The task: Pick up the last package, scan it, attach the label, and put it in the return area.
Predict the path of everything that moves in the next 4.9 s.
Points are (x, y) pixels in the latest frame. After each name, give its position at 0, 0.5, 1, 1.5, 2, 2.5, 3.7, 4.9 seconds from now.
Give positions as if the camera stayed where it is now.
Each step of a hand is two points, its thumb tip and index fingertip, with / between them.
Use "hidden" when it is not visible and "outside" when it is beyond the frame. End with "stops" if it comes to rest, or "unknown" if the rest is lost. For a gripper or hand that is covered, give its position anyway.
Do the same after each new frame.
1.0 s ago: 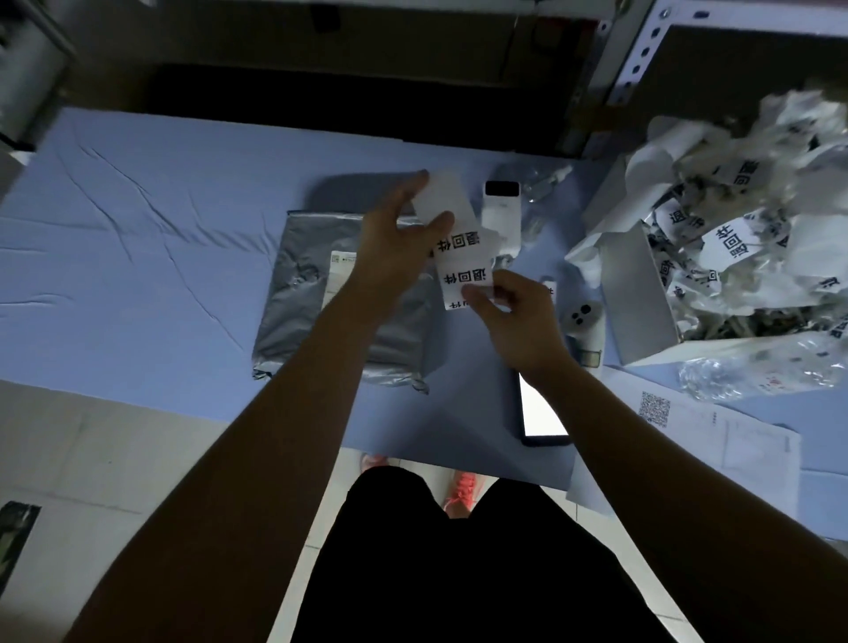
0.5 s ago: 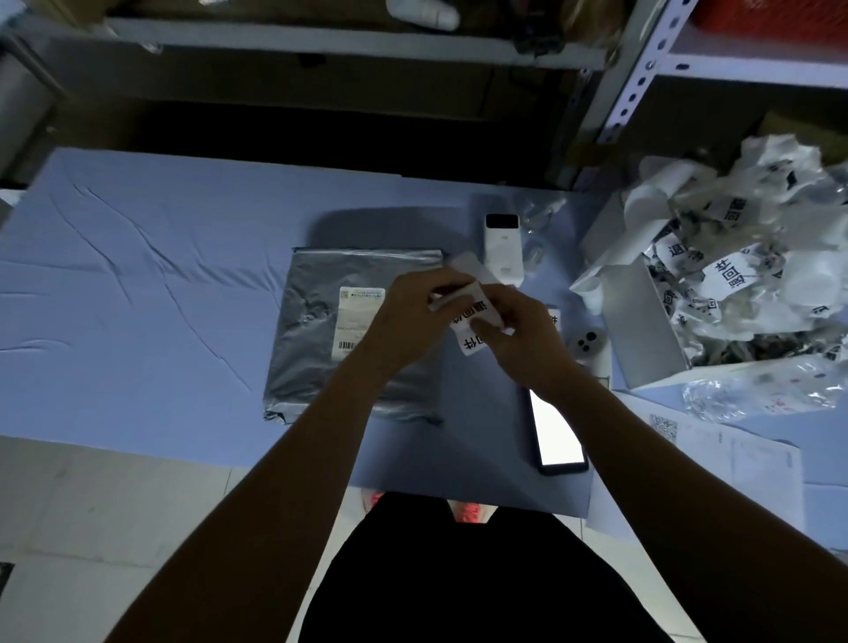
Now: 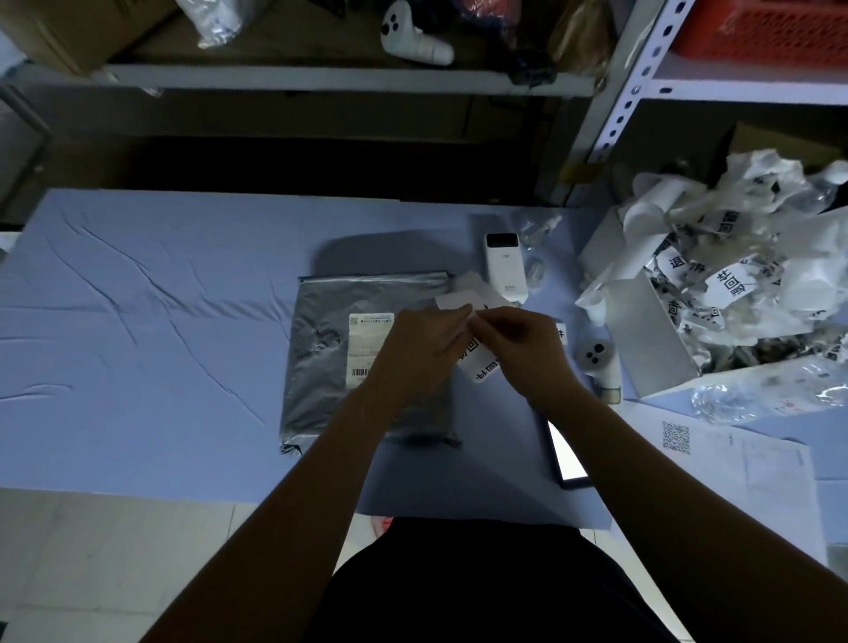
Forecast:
gray plastic mailer package: (368, 361) (368, 361) (368, 361) (368, 361) (368, 361) (368, 361) (163, 380) outside
white return sticker with black characters: (468, 342) (450, 342) (422, 308) (404, 314) (362, 307) (364, 314) (106, 332) outside
left hand: (472, 323)/(474, 312) (449, 327)/(459, 328) (404, 301)/(409, 320) (387, 308)/(385, 296) (346, 303)/(342, 285) (354, 314)/(356, 309) (92, 440)/(29, 424) outside
right hand: (472, 320)/(467, 318) (460, 330)/(464, 312) (508, 345)/(509, 335) (403, 305)/(388, 307) (372, 306)/(385, 300) (371, 314)/(378, 313) (220, 363)/(256, 332) outside

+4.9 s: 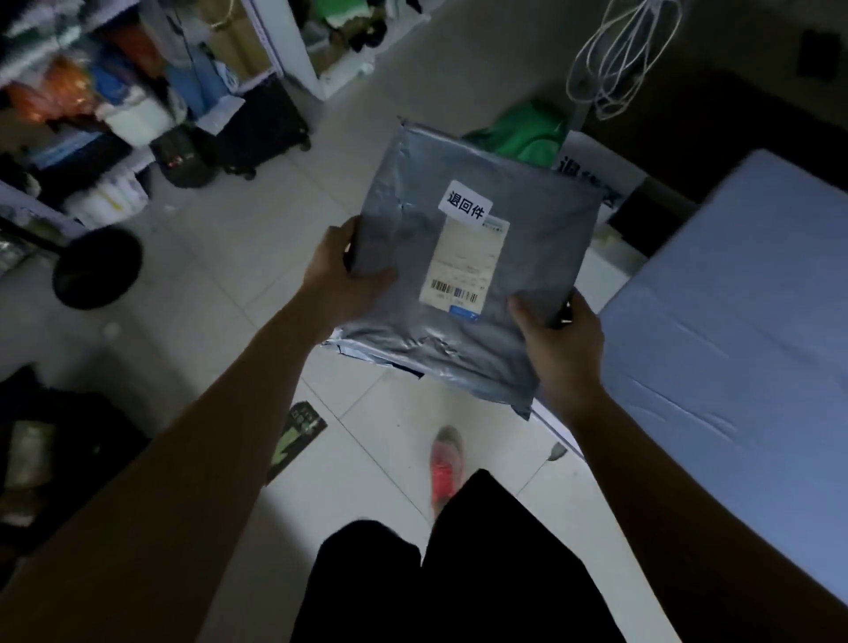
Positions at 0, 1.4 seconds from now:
white return sticker with black characters: (465, 204) (485, 252)
left hand: (395, 269)/(370, 221) (444, 263)/(440, 233)
right hand: (513, 297)/(536, 292) (476, 300)/(510, 302)

